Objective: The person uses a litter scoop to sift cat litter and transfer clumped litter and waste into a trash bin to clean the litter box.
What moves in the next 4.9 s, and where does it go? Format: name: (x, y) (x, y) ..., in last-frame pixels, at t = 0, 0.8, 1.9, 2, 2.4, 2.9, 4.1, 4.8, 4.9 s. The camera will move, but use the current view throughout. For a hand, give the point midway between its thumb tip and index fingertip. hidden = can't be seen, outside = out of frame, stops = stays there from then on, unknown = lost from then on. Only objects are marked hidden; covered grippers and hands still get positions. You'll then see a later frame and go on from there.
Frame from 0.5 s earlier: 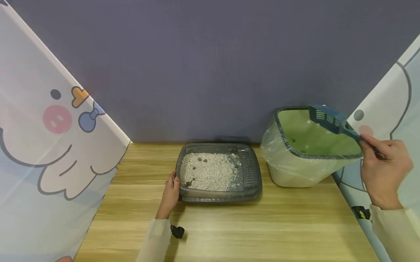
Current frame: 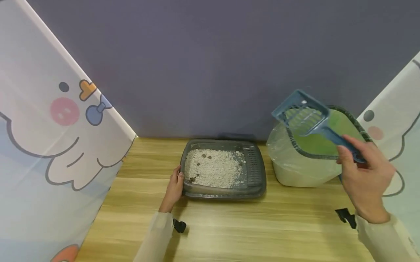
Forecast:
blue slotted litter scoop: (312, 122) (217, 178) (204, 174) (205, 174) (215, 161) (222, 155) stops
bunch of brown litter clumps: (192, 179) (192, 179) hidden hidden hidden (219, 154) stops
right hand: (349, 141) (226, 180) (217, 178) (218, 178) (232, 171) (237, 166) (238, 167) stops

